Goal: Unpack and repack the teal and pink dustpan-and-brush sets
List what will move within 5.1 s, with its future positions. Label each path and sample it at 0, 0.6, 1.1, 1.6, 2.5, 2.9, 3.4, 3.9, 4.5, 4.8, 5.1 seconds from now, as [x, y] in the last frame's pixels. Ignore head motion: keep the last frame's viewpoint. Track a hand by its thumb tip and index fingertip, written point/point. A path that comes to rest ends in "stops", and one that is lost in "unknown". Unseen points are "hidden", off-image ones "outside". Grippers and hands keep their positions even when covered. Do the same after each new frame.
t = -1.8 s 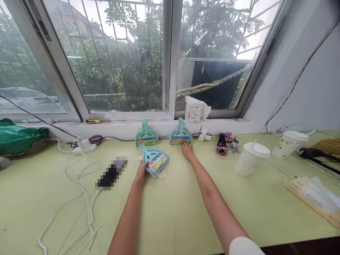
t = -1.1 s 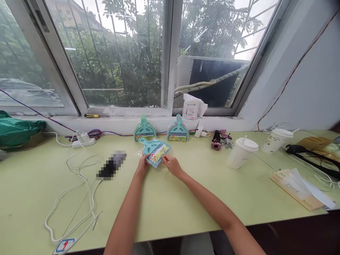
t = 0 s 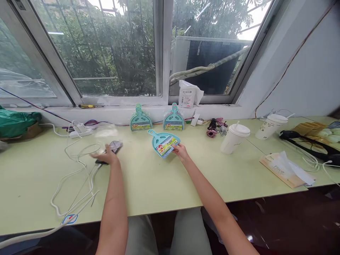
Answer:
teal dustpan: [164, 143] [162, 146] [162, 143] [150, 143] [152, 149] [153, 152] [176, 157] [174, 156] [166, 158] stops
teal brush with blue bristles: [165, 144] [163, 147] [163, 144] [152, 144] [178, 147] [184, 156] [175, 160] [174, 159] [167, 159] stops
yellow paper label: [167, 147] [166, 150] [165, 147] [186, 139] [189, 141] stops
clear plastic bag: [105, 135] [87, 154] stops
teal dustpan: [174, 119] [174, 119] [174, 119] [174, 119] [174, 119] [174, 119] [174, 119] [174, 119] [171, 133] [172, 121] [174, 120]
teal brush with blue bristles: [174, 120] [174, 120] [174, 120] [174, 120] [174, 120] [174, 120] [174, 120] [174, 120] [171, 134] [172, 123] [174, 121]
yellow paper label: [174, 127] [174, 127] [174, 127] [174, 127] [174, 127] [174, 127] [174, 127] [174, 127] [172, 139] [172, 129] [173, 126]
clear plastic bag: [174, 120] [174, 120] [174, 120] [174, 120] [174, 120] [174, 120] [174, 120] [174, 120] [171, 134] [172, 122] [174, 120]
left hand: [109, 143]/[97, 147] [93, 154]/[66, 165] [152, 140]/[152, 139] [141, 142]/[142, 140] unknown
right hand: [172, 145]/[172, 143] [170, 148]/[171, 146] [170, 145]/[171, 142] [188, 141]/[186, 142] [180, 139]/[176, 141] [180, 150]/[182, 149] [169, 152]/[170, 152] [166, 155]/[168, 154] [178, 134]/[180, 133] [180, 125]/[183, 122] [181, 123]/[184, 119]

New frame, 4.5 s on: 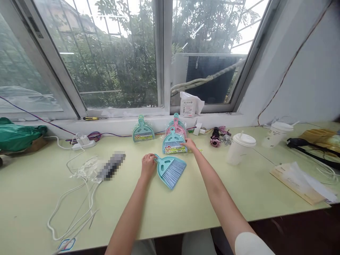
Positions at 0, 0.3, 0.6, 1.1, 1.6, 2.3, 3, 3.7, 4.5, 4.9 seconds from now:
teal dustpan: [174, 143] [174, 131] [176, 129] [175, 128] [175, 128] [174, 145] [170, 143] [175, 130] stops
teal brush with blue bristles: [174, 144] [174, 132] [176, 130] [175, 129] [175, 129] hidden hidden [175, 132] stops
yellow paper label: [175, 149] [172, 136] [172, 132] [168, 131] [168, 131] hidden hidden [167, 135] [169, 134] [168, 137]
clear plastic bag: [174, 144] [174, 131] [176, 129] [175, 128] [175, 129] [174, 145] [170, 143] [175, 131] stops
right hand: [181, 143]/[183, 142] [182, 134]/[185, 131] [183, 132]/[186, 129] [179, 137]/[175, 135] [180, 134]/[178, 134] [182, 153]/[179, 146] [178, 147]/[173, 147] [181, 142]/[177, 139] [182, 139]/[182, 138] [180, 143]/[176, 140]

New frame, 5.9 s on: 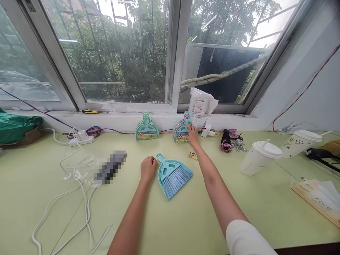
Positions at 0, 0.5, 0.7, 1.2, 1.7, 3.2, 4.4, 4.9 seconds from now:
teal dustpan: [173, 176] [173, 176] [174, 176] [168, 171] [172, 171] [169, 165] [170, 166] [172, 160]
teal brush with blue bristles: [174, 178] [174, 178] [175, 177] [168, 172] [172, 174] [170, 166] [171, 167] [173, 161]
yellow paper label: [193, 156] [193, 156] [200, 159] [216, 182] [188, 188] [191, 196] [192, 200] [199, 198]
clear plastic bag: [83, 171] [83, 171] [83, 171] [83, 171] [83, 171] [130, 161] [147, 155] [153, 148]
teal dustpan: [184, 130] [186, 131] [198, 165] stops
teal brush with blue bristles: [183, 132] [185, 133] [195, 164] stops
yellow paper label: [182, 139] [185, 141] [193, 152] [193, 152] [193, 152] hidden hidden hidden
clear plastic bag: [184, 131] [185, 132] [196, 164] stops
left hand: [154, 159]/[156, 162] [156, 158]/[156, 163] [163, 162]/[158, 168] [160, 161]/[156, 161] [171, 173]/[168, 165] [144, 164]/[145, 163] [153, 161]/[156, 161] [155, 154]/[154, 149]
right hand: [185, 133]/[188, 124] [191, 140]/[192, 137] [198, 159]/[199, 153] [194, 161]/[193, 159] [173, 171]/[175, 164] [176, 167]/[178, 162] [176, 167]/[178, 162] [178, 165]/[180, 162]

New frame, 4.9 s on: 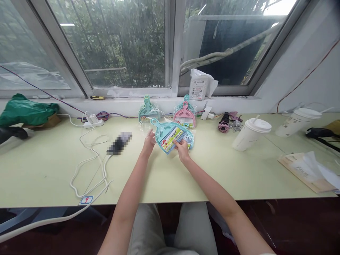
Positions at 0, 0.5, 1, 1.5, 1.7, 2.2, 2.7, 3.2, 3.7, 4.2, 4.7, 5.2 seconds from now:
teal dustpan: [168, 136] [170, 133] [172, 133] [173, 132] [172, 131] [175, 131] [176, 128] [175, 130] [175, 131] [177, 131] [169, 131] [165, 134]
teal brush with blue bristles: [169, 137] [171, 134] [173, 133] [173, 133] [173, 131] [175, 131] [177, 129] [175, 131] [176, 132] [178, 132] [169, 132] [166, 135]
yellow paper label: [172, 139] [175, 136] [175, 137] [178, 138] [176, 139] [177, 141] [181, 136] [179, 138] [179, 139] [181, 137] [172, 136] [167, 140]
clear plastic bag: [151, 125] [157, 127] [164, 128] [168, 130] [170, 130] [174, 131] [176, 130] [174, 133] [174, 135] [176, 135] [169, 134] [166, 136]
left hand: [154, 131]/[154, 128] [164, 136]/[163, 132] [167, 138]/[168, 133] [170, 138]/[162, 130] [167, 137]/[159, 130] [169, 139]/[162, 130] [174, 143]/[161, 129] [170, 138]/[167, 131] [171, 141]/[167, 132] [173, 141]/[172, 135] [164, 137]/[162, 131] [161, 139]/[164, 137]
right hand: [174, 140]/[176, 138] [177, 137]/[177, 136] [176, 137]/[178, 136] [177, 139]/[179, 138] [177, 139]/[178, 138] [185, 133]/[181, 136] [179, 136]/[180, 134] [177, 137]/[179, 135] [177, 137]/[179, 136] [179, 137]/[182, 135] [183, 134]/[182, 137] [178, 139]/[176, 138]

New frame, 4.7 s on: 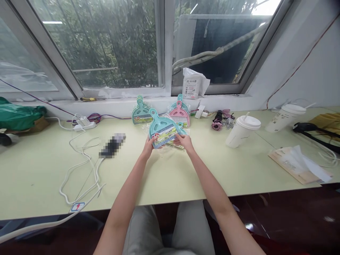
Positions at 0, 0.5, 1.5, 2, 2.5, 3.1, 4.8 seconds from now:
teal dustpan: [162, 131] [159, 134] [164, 130] [156, 129] [142, 115] stops
teal brush with blue bristles: [163, 132] [159, 135] [165, 130] [156, 130] [142, 116] stops
yellow paper label: [165, 136] [161, 140] [165, 135] [156, 134] [143, 121] stops
clear plastic bag: [163, 135] [159, 136] [165, 132] [156, 130] [142, 116] stops
teal dustpan: [180, 132] [180, 132] [180, 132] [180, 132] [180, 132] [180, 132] [169, 137]
teal brush with blue bristles: [180, 138] [180, 138] [180, 138] [180, 138] [180, 138] [180, 138] [170, 138]
clear plastic bag: [180, 138] [180, 138] [180, 138] [180, 138] [180, 138] [180, 138] [167, 138]
left hand: [157, 138]/[155, 132] [154, 140]/[157, 138] [157, 145]/[157, 136] [144, 135]/[139, 128] [134, 124]/[131, 121] [133, 123]/[125, 120] [159, 141]/[160, 134]
right hand: [176, 133]/[175, 137] [172, 139]/[169, 138] [174, 135]/[178, 133] [163, 136]/[168, 133] [153, 121]/[153, 117] [159, 118]/[159, 113] [174, 141]/[177, 139]

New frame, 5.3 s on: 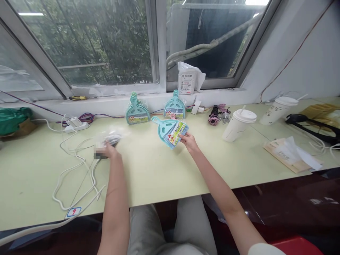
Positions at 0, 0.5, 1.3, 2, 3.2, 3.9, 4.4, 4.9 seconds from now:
teal dustpan: [171, 132] [166, 133] [162, 139] [146, 150] [172, 151] [159, 139] [143, 132] [148, 135]
teal brush with blue bristles: [172, 132] [167, 134] [162, 143] [188, 158] [171, 156] [159, 142] [146, 134] [149, 137]
yellow paper label: [177, 134] [172, 136] [208, 132] [208, 132] [208, 132] [208, 132] [206, 132] [159, 128]
clear plastic bag: [125, 138] [80, 140] stops
right hand: [177, 135]/[178, 132] [174, 137]/[175, 134] [170, 135]/[169, 134] [184, 143]/[187, 148] [163, 149]/[165, 148] [161, 130]/[161, 127] [200, 133]/[203, 131] [163, 133]/[160, 128]

